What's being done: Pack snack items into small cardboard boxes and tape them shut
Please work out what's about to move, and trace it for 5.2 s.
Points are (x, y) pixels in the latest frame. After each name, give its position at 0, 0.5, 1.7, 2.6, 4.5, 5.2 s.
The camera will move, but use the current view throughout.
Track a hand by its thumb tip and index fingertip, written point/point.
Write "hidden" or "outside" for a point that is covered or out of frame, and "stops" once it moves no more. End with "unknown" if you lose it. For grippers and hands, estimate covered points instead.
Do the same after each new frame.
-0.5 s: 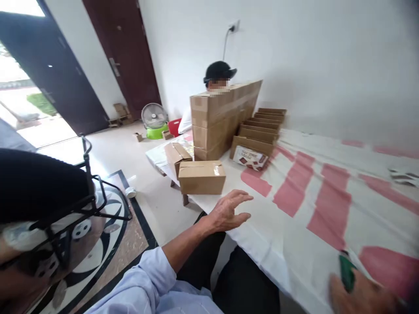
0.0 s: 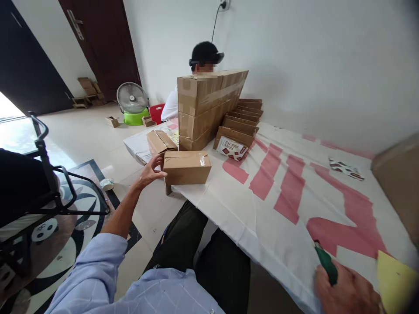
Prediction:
small brown cardboard box: (187, 167) hidden (239, 204) stops
green utility knife: (326, 263) (326, 263) (260, 197) (262, 191) (304, 208) (299, 246)
right hand: (322, 265)/(321, 247) (295, 243)/(296, 236) (263, 198)/(253, 197) (257, 192)/(263, 203) (306, 207)/(313, 215) (296, 228)/(294, 220)

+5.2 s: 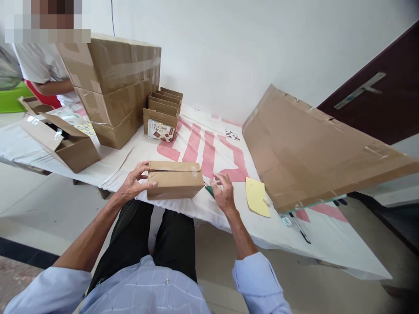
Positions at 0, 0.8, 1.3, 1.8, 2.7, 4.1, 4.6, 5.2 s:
green utility knife: (210, 190) (222, 197) (230, 201) stops
piece of clear tape: (195, 171) hidden hidden hidden (198, 173) (206, 188) (200, 183) (198, 182)
left hand: (156, 183)/(154, 173) (156, 187)/(158, 171) (157, 185)/(155, 168) (160, 184)/(160, 164) (163, 186)/(166, 167) (172, 183)/(172, 169) (171, 195)/(171, 173) (171, 196)/(170, 171)
right hand: (210, 179)/(209, 174) (197, 181)/(195, 173) (195, 173)/(191, 172) (195, 171)/(192, 173) (199, 173)/(194, 177) (213, 189)/(209, 191) (203, 181)/(206, 181) (200, 183)/(203, 182)

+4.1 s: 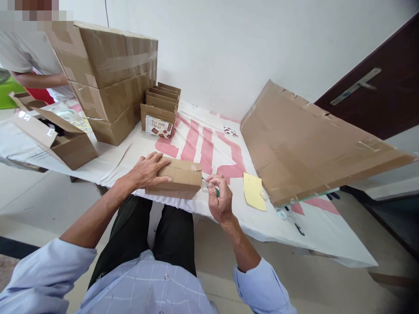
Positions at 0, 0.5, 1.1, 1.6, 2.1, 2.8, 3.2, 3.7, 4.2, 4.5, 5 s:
piece of clear tape: (205, 183) (199, 178) (197, 178) (199, 170) (207, 175) (201, 170) (198, 167) stops
left hand: (171, 179)/(171, 165) (170, 190)/(170, 169) (170, 191)/(169, 166) (191, 171)/(192, 159) (181, 169)/(181, 163) (202, 168)/(198, 173) (200, 158)/(189, 158) (204, 162)/(190, 161) (199, 165)/(193, 165) (198, 166)/(193, 164) (193, 166)/(193, 168)
right hand: (212, 183)/(208, 186) (201, 176)/(205, 176) (199, 178)/(201, 177) (202, 170)/(201, 170) (206, 172)/(209, 166) (199, 174)/(196, 173) (197, 169)/(194, 171) (198, 171)/(200, 161) (198, 166)/(196, 167) stops

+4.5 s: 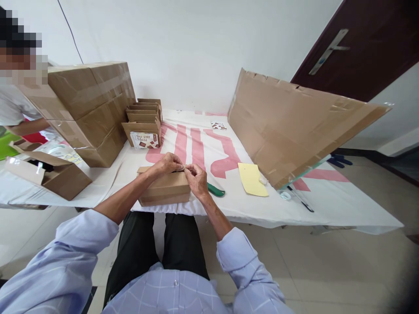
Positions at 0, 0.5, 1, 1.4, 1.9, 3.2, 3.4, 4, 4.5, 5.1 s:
small brown cardboard box: (164, 188) (165, 187) (165, 188) (165, 188) (163, 186) (152, 188) stops
piece of clear tape: (185, 167) (184, 168) (186, 166) (186, 168) (188, 173) (198, 183) (201, 186) (222, 194) (266, 217) (268, 185)
left hand: (184, 169)/(181, 168) (180, 170)/(181, 172) (179, 168)/(177, 174) (181, 168)/(178, 170) (175, 142)/(168, 146) (197, 178)/(192, 183) (202, 182)/(197, 188) (222, 190)/(219, 196) (252, 200)/(250, 195) (242, 211)/(239, 205)
right hand: (184, 169)/(183, 169) (185, 168)/(183, 170) (186, 168)/(183, 169) (186, 170)/(183, 171) (186, 174)/(185, 176) (204, 183)/(201, 185) (206, 186)/(202, 182) (225, 193)/(221, 195) (271, 214)/(268, 217) (266, 184)/(263, 184)

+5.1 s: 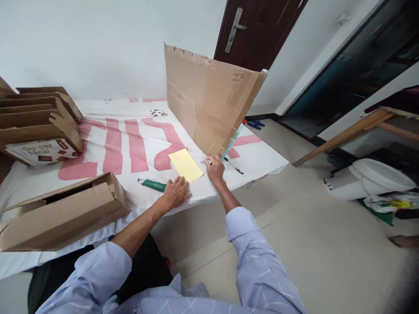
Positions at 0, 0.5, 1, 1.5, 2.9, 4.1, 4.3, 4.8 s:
small brown cardboard box: (67, 215) (67, 215) (67, 215) (67, 215) (67, 215) (67, 215) (67, 215) (50, 220)
piece of clear tape: (207, 160) (195, 172) (185, 178) (180, 189) (204, 158) hidden hidden hidden
left hand: (190, 194)/(187, 188) (188, 177)/(186, 167) (187, 175)/(184, 177) (178, 190)/(178, 192) (162, 210)/(164, 214) (138, 219)/(141, 215) (1, 229)/outside outside/(21, 226)
right hand: (205, 160)/(204, 161) (196, 168)/(197, 169) (186, 176)/(189, 176) (179, 191)/(180, 194) (205, 160)/(202, 160) (203, 159)/(205, 152) (178, 156)/(178, 151) (90, 197)/(91, 191)

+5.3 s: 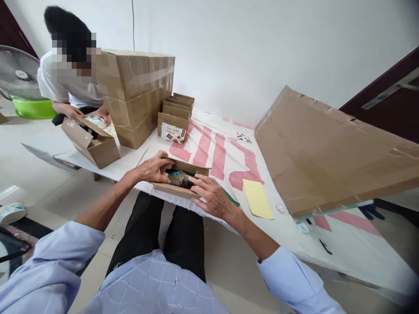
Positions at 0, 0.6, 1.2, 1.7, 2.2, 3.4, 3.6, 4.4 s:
small brown cardboard box: (181, 179) (183, 178) (184, 179) (184, 177) hidden (200, 162) stops
colorful snack packet: (178, 178) (178, 178) (174, 181) (183, 169) (202, 175) (173, 134) (176, 135) (169, 161)
left hand: (170, 182)/(174, 166) (168, 186)/(162, 158) (156, 201)/(161, 157) (168, 185)/(168, 153) unknown
right hand: (192, 198)/(188, 192) (201, 181)/(206, 184) (190, 177)/(191, 181) (201, 163)/(199, 167) (222, 163)/(221, 165) (189, 142)/(189, 139) (193, 130)/(191, 129) (183, 161)/(185, 161)

